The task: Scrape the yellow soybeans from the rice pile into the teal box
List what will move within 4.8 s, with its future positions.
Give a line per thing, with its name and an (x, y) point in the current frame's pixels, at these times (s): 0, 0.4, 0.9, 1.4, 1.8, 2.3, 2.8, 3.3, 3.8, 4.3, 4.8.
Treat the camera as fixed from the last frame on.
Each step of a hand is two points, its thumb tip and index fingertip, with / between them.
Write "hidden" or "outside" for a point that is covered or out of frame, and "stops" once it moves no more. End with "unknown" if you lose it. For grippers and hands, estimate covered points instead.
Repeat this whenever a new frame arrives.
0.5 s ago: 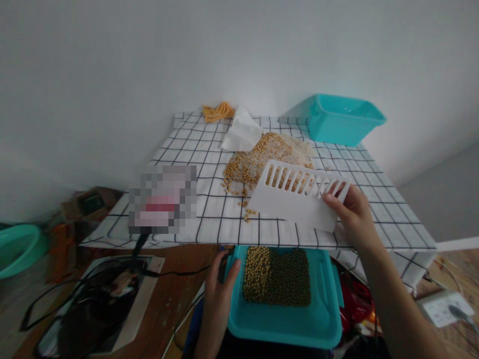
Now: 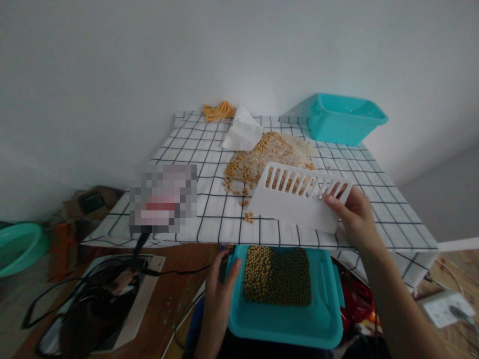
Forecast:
white slotted plastic scraper: (301, 197) (300, 199) (300, 200) (299, 201) (299, 202) (301, 202) (296, 202) (293, 201) (292, 206) stops
right hand: (325, 197)/(329, 202) (325, 199)/(327, 201) (324, 200)/(326, 203) (324, 202)/(326, 203) (324, 202)/(325, 203) (326, 200)/(327, 201) (321, 200)/(323, 202) (318, 200)/(320, 201) (318, 204)/(319, 204) stops

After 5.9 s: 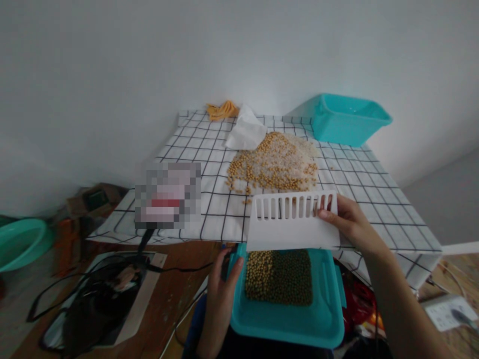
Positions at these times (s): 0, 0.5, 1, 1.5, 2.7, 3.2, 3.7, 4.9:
white slotted plastic scraper: (293, 220) (308, 199) (308, 198) (309, 196) (300, 202) (301, 204) (313, 204) (308, 209)
right hand: (317, 213)/(319, 214) (333, 195)/(336, 198) (333, 196)/(336, 201) (332, 194)/(339, 202) (325, 202)/(329, 205) (325, 200)/(329, 204) (335, 206)/(336, 214) (325, 206)/(328, 218)

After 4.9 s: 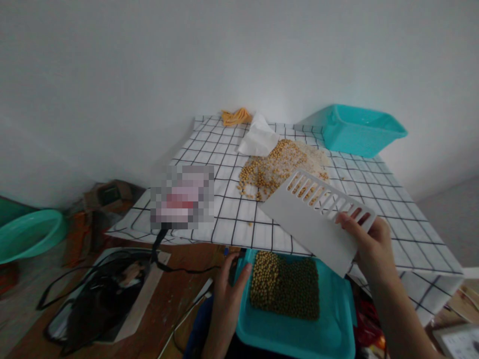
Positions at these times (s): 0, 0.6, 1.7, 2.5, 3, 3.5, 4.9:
white slotted plastic scraper: (320, 218) (332, 210) (321, 204) (312, 198) (306, 203) (308, 204) (299, 210)
shallow teal box holding yellow and green beans: (296, 305) (296, 306) (296, 306) (295, 306) (296, 306) (296, 306) (278, 300)
left hand: (249, 261)/(243, 256) (248, 262)/(243, 255) (248, 262)/(243, 255) (247, 262)/(240, 255) (248, 262)/(242, 255) (248, 262)/(242, 256) (230, 260)/(225, 256)
right hand: (338, 216)/(341, 229) (349, 212)/(353, 219) (342, 204)/(344, 214) (329, 200)/(329, 207) (325, 205)/(321, 207) (329, 209)/(330, 210) (322, 213)/(318, 210)

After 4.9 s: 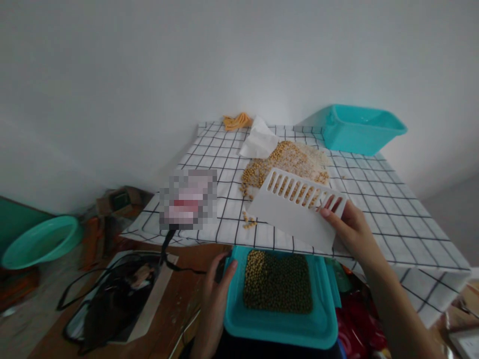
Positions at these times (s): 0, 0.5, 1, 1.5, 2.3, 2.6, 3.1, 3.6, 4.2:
white slotted plastic scraper: (298, 208) (291, 211) (288, 227) (319, 200) (351, 181) (352, 189) (375, 198) (363, 195) (350, 192)
shallow teal box holding yellow and green beans: (281, 297) (272, 298) (272, 299) (280, 300) (297, 300) (296, 298) stops
pile of yellow soybeans and rice: (283, 164) (283, 164) (283, 164) (283, 164) (283, 164) (283, 164) (283, 164) (283, 164) (295, 167)
left hand: (233, 259)/(229, 256) (226, 258)/(223, 254) (227, 259)/(223, 254) (231, 261)/(228, 256) (250, 260)/(245, 254) (249, 258)/(243, 252) stops
right hand: (320, 211)/(317, 208) (314, 213)/(307, 207) (313, 223)/(309, 223) (344, 198)/(340, 192) (374, 194)/(374, 191) (376, 195)/(375, 198) (382, 204)/(395, 211) unknown

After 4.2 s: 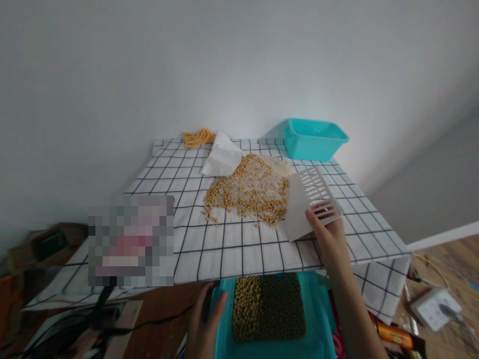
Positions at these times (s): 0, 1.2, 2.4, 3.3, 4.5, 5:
white slotted plastic scraper: (311, 202) (322, 198) (331, 195) (380, 256) (319, 244) (313, 229)
shallow teal box holding yellow and green beans: (273, 325) (273, 326) (284, 323) (288, 322) hidden (278, 324)
left hand: (222, 288)/(216, 282) (220, 289)/(214, 283) (235, 290)/(226, 280) (238, 284)/(229, 275) unknown
right hand: (308, 212)/(311, 212) (325, 207)/(327, 209) (339, 207)/(341, 208) (399, 266)/(402, 260) (339, 238)/(339, 232) (334, 220)/(336, 219)

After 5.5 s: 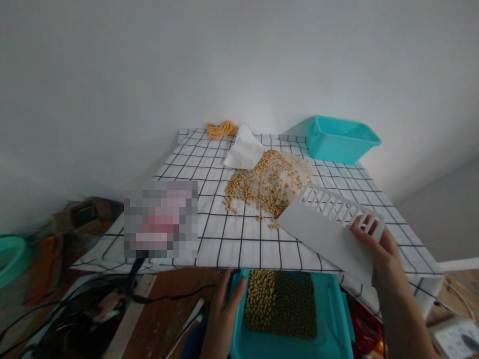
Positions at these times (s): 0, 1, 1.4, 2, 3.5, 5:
white slotted plastic scraper: (333, 229) (326, 228) (322, 231) (320, 234) (321, 234) (317, 237)
right hand: (353, 227)/(354, 224) (348, 227)/(344, 223) (344, 231)/(341, 229) (344, 233)/(339, 232) (346, 232)/(341, 228) (344, 241)/(338, 233)

